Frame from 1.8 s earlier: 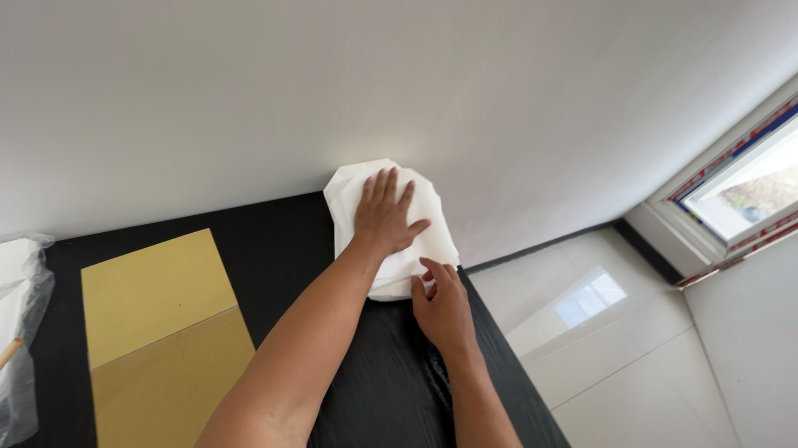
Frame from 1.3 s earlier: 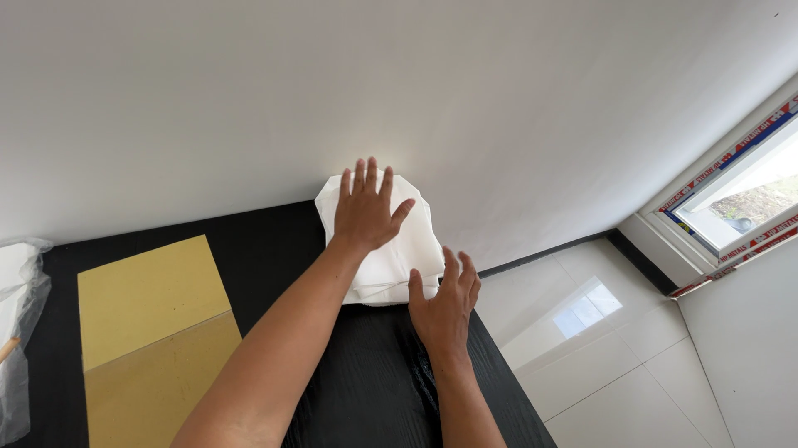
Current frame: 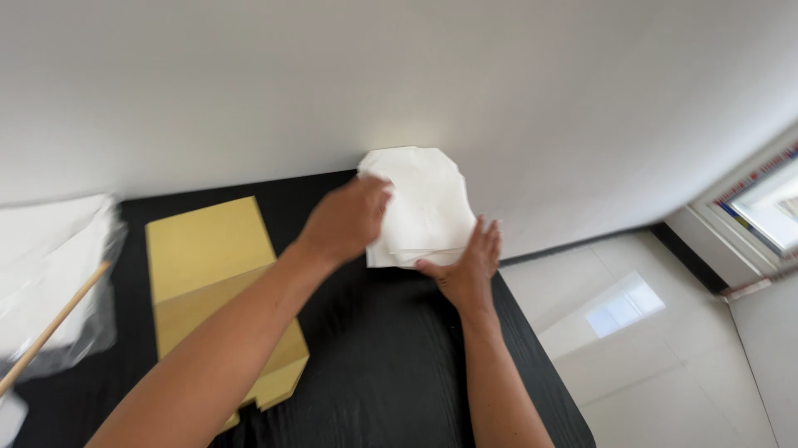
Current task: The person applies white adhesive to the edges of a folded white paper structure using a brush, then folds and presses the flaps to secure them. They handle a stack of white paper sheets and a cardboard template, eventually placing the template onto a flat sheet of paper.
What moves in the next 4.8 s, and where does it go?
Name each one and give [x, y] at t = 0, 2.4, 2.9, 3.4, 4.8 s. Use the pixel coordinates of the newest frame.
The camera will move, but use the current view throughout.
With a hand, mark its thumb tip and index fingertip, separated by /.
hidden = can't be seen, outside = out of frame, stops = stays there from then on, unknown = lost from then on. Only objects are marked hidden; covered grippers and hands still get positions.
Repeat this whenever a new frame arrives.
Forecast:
flat white paper sheet: [37, 268] [37, 268] [37, 268] [28, 284] [25, 286]
right hand: [415, 266]/[485, 215] [194, 323]/[175, 297] [104, 315]/[79, 280] [61, 314]/[32, 311] [88, 302]/[72, 301]

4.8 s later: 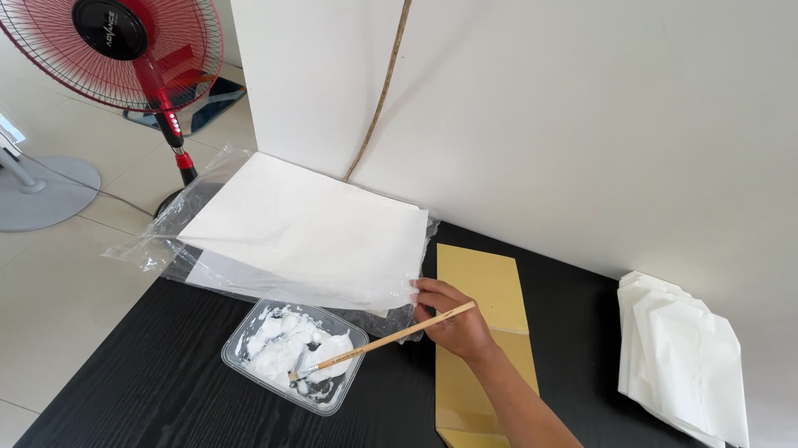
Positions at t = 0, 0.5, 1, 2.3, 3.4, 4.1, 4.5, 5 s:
flat white paper sheet: [312, 234] [371, 257] [475, 305] [508, 332] [509, 340] [528, 352] [507, 373] [486, 369]
right hand: [415, 305]/[412, 301] [484, 329]/[483, 322] [604, 398]/[600, 387] [607, 393]/[649, 379] [552, 393]/[549, 375] [620, 391]/[610, 383] [634, 407]/[643, 386] [617, 412]/[622, 386]

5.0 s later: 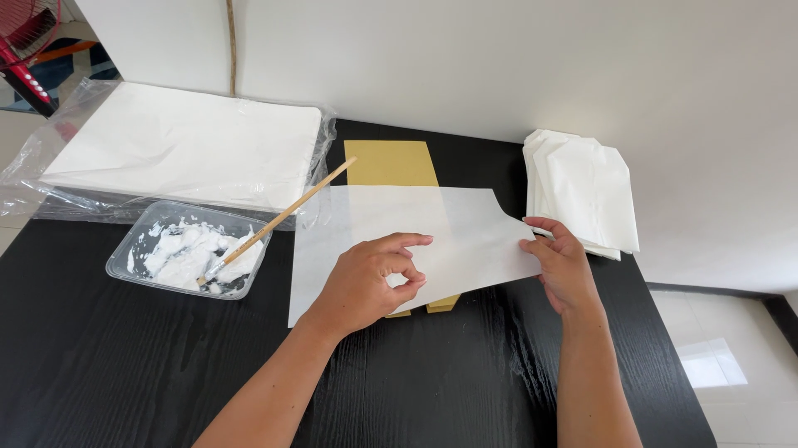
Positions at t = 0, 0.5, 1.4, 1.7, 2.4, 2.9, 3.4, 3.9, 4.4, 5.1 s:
flat white paper sheet: [405, 236] [408, 236] [427, 203] [418, 206] [385, 266] [370, 312] [382, 314] [370, 329] [403, 340] [421, 342]
yellow cardboard template: [399, 221] [399, 221] [399, 221] [399, 221] [410, 219] [410, 222] [421, 218] [566, 115] [447, 255] [470, 222]
left hand: [418, 281]/[422, 284] [415, 264]/[418, 274] [398, 248]/[404, 240] [393, 246]/[400, 236] [376, 323]/[390, 297] [403, 374]/[383, 322] [404, 396]/[384, 327] [398, 359]/[394, 311] [366, 365]/[347, 303] [373, 388]/[351, 327]
right hand: [531, 246]/[535, 225] [521, 234]/[522, 212] [516, 271]/[502, 272] [477, 283]/[463, 287] [427, 272]/[468, 260] [435, 263]/[471, 258] [479, 238]/[472, 246] [616, 198]/[593, 207] [495, 296]/[478, 293] [527, 296]/[536, 273]

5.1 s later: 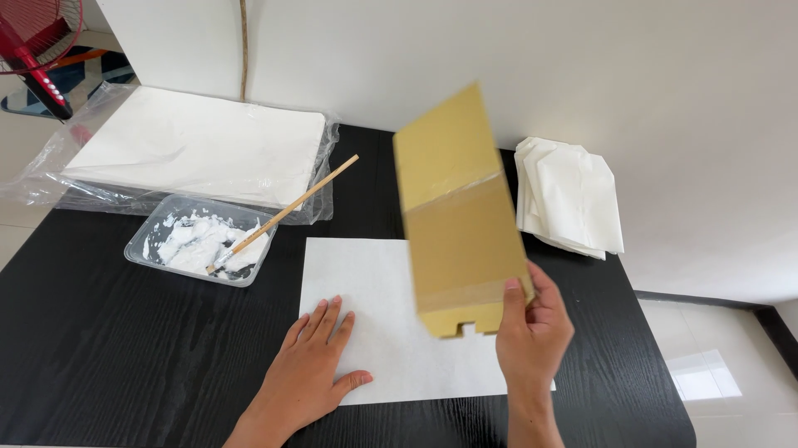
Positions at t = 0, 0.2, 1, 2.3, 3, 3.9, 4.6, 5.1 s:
yellow cardboard template: [461, 214] [477, 180] [415, 235] [422, 264] [411, 263] stops
left hand: [370, 373]/[351, 316] [368, 371]/[351, 314] [369, 369]/[352, 314] [359, 363]/[351, 314] [350, 380]/[342, 333] [344, 372]/[338, 343] [354, 389]/[349, 350] [357, 393]/[351, 352]
right hand: [513, 283]/[521, 263] [501, 269]/[511, 241] [397, 307]/[399, 279] [450, 327]/[482, 296] [404, 364]/[410, 324] [430, 354]/[425, 335] [438, 351]/[425, 338] [430, 350]/[420, 339]

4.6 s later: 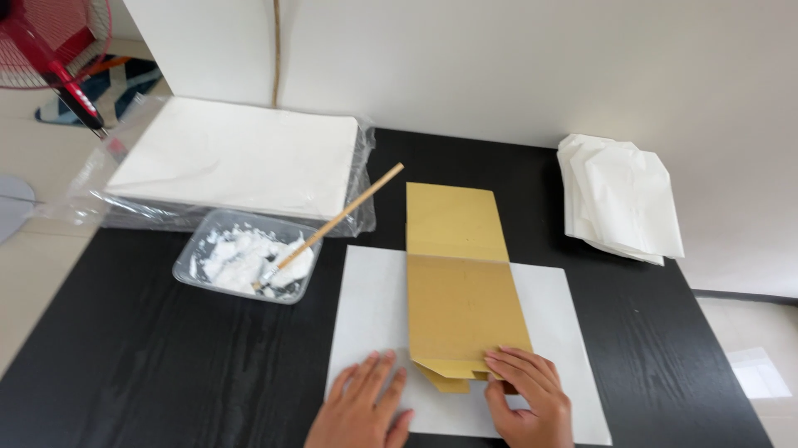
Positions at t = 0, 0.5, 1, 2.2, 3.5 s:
left hand: [410, 411]/[402, 371] [412, 416]/[404, 373] [409, 412]/[401, 381] [433, 330]/[420, 279] [417, 324]/[415, 278]
right hand: [499, 374]/[486, 361] [490, 373]/[480, 362] [493, 375]/[490, 356] [488, 386]/[483, 368] [479, 389]/[474, 359]

